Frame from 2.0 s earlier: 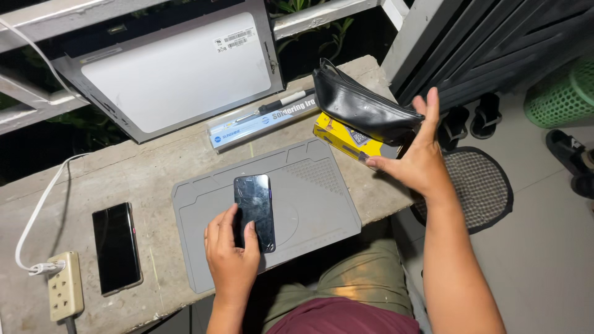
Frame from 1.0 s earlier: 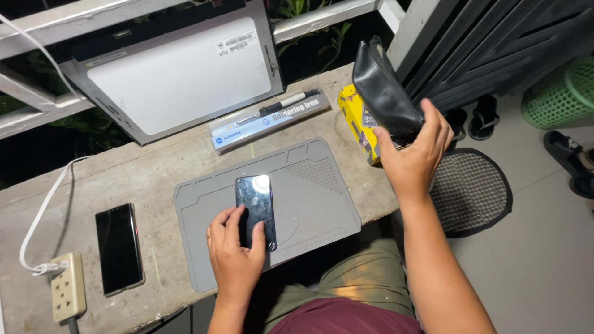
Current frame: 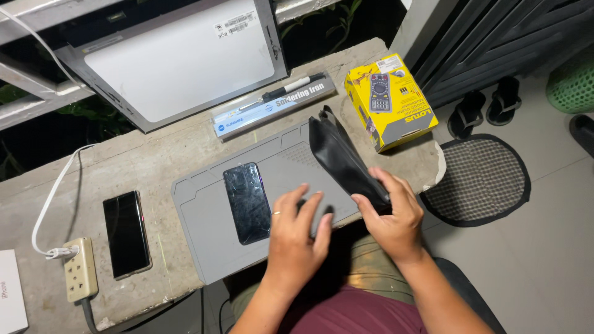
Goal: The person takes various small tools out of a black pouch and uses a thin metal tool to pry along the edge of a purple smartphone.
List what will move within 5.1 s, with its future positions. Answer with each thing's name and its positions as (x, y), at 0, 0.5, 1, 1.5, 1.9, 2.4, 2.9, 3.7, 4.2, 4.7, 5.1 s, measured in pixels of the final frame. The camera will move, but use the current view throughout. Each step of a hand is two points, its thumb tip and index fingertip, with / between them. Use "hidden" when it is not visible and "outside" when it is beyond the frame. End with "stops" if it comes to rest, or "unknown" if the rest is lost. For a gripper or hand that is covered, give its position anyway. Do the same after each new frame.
black zippered pouch: (343, 160) (340, 156) (338, 154) (334, 145) (352, 170) (345, 153) (342, 171) (343, 163) stops
yellow T-7000 glue tube: hidden hidden hidden hidden hidden hidden (355, 170) (357, 157) hidden hidden hidden
left hand: (327, 213)/(321, 195) (379, 203)/(385, 191) (373, 200)/(372, 199) (373, 194)/(370, 194) (327, 127)/(325, 125) (362, 165)/(330, 129) (327, 193)/(306, 164) (338, 194)/(312, 161) (335, 195)/(313, 163) (337, 194)/(314, 163) (339, 193)/(318, 160)
right hand: (357, 194)/(376, 170) (389, 203)/(394, 197) (390, 201)/(383, 202) (394, 203)/(389, 207) (391, 205)/(391, 203) (375, 180)/(376, 160) (389, 177)/(370, 169) (373, 164)/(369, 157) (373, 172)/(365, 168) (375, 183)/(374, 181) (374, 183)/(374, 179)

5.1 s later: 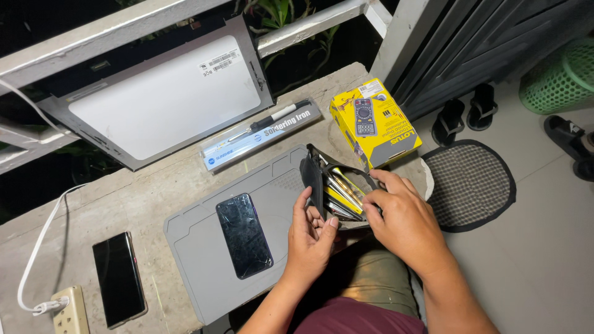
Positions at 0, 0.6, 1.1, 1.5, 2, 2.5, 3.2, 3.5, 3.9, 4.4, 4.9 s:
black zippered pouch: (336, 187) (329, 191) (334, 192) (336, 192) (336, 192) (333, 190) (328, 199) (323, 193) (315, 192) (321, 196) (318, 197)
yellow T-7000 glue tube: hidden hidden hidden hidden hidden (337, 185) (344, 154) (329, 164) stops
left hand: (334, 220)/(311, 188) (325, 226)/(301, 192) (327, 222)/(304, 192) (315, 180)/(313, 162) (316, 172)/(317, 175) (305, 173)/(307, 162) (297, 197)/(309, 187) (307, 206)/(314, 200) (301, 213)/(306, 211) (305, 225)/(309, 217) (301, 214)/(297, 166)
right hand: (367, 208)/(367, 204) (341, 230)/(347, 211) (359, 200)/(357, 186) (351, 205)/(347, 192) (353, 196)/(349, 190) (351, 203)/(356, 193) (351, 167)/(359, 157) (331, 214)/(327, 210) (324, 209)/(333, 185) (346, 184)/(332, 175) (332, 226)/(326, 216)

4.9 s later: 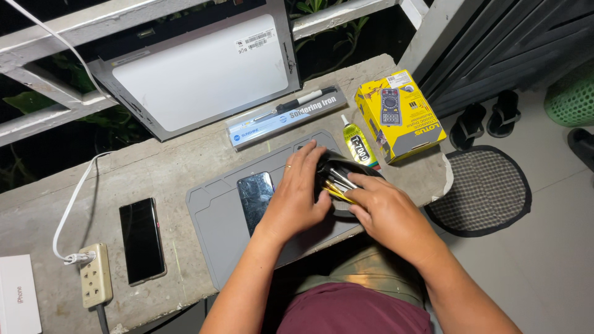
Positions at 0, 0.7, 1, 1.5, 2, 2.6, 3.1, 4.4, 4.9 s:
left hand: (323, 195)/(324, 147) (325, 190)/(344, 175) (328, 192)/(342, 179) (329, 193)/(344, 175) (323, 193)/(334, 184) (325, 195)/(332, 176) (317, 195)/(312, 165) (326, 203)/(318, 184) (325, 196)/(316, 184)
right hand: (352, 209)/(346, 199) (344, 225)/(338, 197) (366, 193)/(364, 182) (372, 198)/(348, 187) (360, 195)/(350, 190) (363, 195)/(359, 185) (358, 198)/(347, 173) (343, 205)/(350, 171) (348, 192)/(355, 178)

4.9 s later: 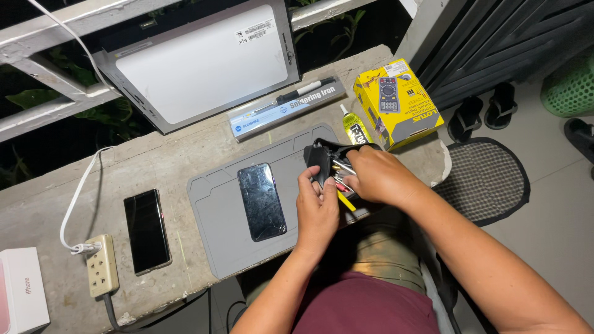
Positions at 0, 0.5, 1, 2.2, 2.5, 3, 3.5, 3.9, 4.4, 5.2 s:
black zippered pouch: (335, 169) (333, 168) (338, 168) (345, 169) (338, 169) (329, 176) (327, 178) (328, 179) (329, 179) (333, 182)
bunch of thin metal tools: (344, 167) (346, 164) (352, 157) (381, 160) (394, 150) (375, 129) (358, 141) (369, 146) (377, 153) (372, 150)
left hand: (326, 182)/(317, 171) (348, 193)/(329, 169) (350, 194)/(342, 178) (341, 192)/(347, 195) (335, 192)/(335, 192) (312, 212)/(318, 213) (319, 214)/(323, 208) (319, 215)/(326, 207) (320, 213)/(325, 210) (329, 215)/(328, 211)
right hand: (348, 179)/(355, 165) (345, 173)/(349, 163) (347, 165)/(355, 163) (386, 175)/(376, 172) (399, 164)/(385, 160) (380, 145)/(382, 121) (364, 157)/(366, 124) (382, 156)/(387, 132) (400, 156)/(402, 152) (372, 171)/(377, 149)

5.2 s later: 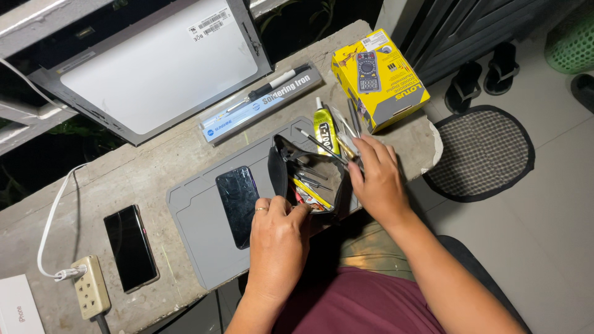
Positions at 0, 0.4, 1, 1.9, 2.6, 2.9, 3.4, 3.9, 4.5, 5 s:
black zippered pouch: (309, 180) (307, 180) (300, 188) (288, 189) (277, 191) (280, 188) (283, 188) (286, 184) stops
yellow T-7000 glue tube: (326, 132) (326, 132) (327, 115) (314, 129) stops
bunch of thin metal tools: (349, 141) (351, 135) (348, 110) (345, 121) (339, 131) stops
left hand: (307, 217)/(306, 212) (303, 217)/(307, 211) (283, 238)/(294, 236) (294, 233)/(300, 223) (280, 240)/(287, 230) (273, 243)/(280, 239) (267, 238)/(277, 223) (279, 219)/(295, 201) (280, 215)/(287, 204) (276, 214)/(281, 199)
right hand: (352, 162)/(354, 139) (360, 150)/(365, 144) (331, 148)/(326, 126) (342, 138)/(357, 137) (287, 221)/(301, 199) (292, 200)/(301, 180) (312, 187)/(286, 173) (309, 183)/(294, 172) (313, 196)/(297, 202) (307, 183)/(302, 180)

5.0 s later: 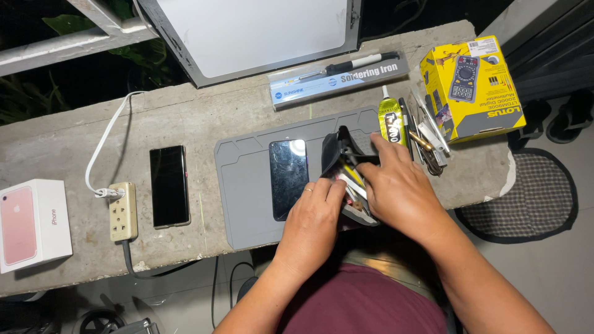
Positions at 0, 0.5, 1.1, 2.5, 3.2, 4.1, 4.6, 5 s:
left hand: (331, 200)/(342, 188) (326, 195)/(338, 196) (320, 191)/(337, 177) (322, 206)/(344, 187) (366, 226)/(380, 203) (359, 189)/(363, 173) (358, 191)/(364, 180) (358, 191)/(364, 180)
right hand: (371, 179)/(363, 174) (389, 170)/(366, 156) (382, 181)/(349, 179) (377, 171)/(351, 152) (408, 179)/(395, 164) (388, 166)/(383, 164) (380, 161)/(380, 165) (382, 158)/(380, 158)

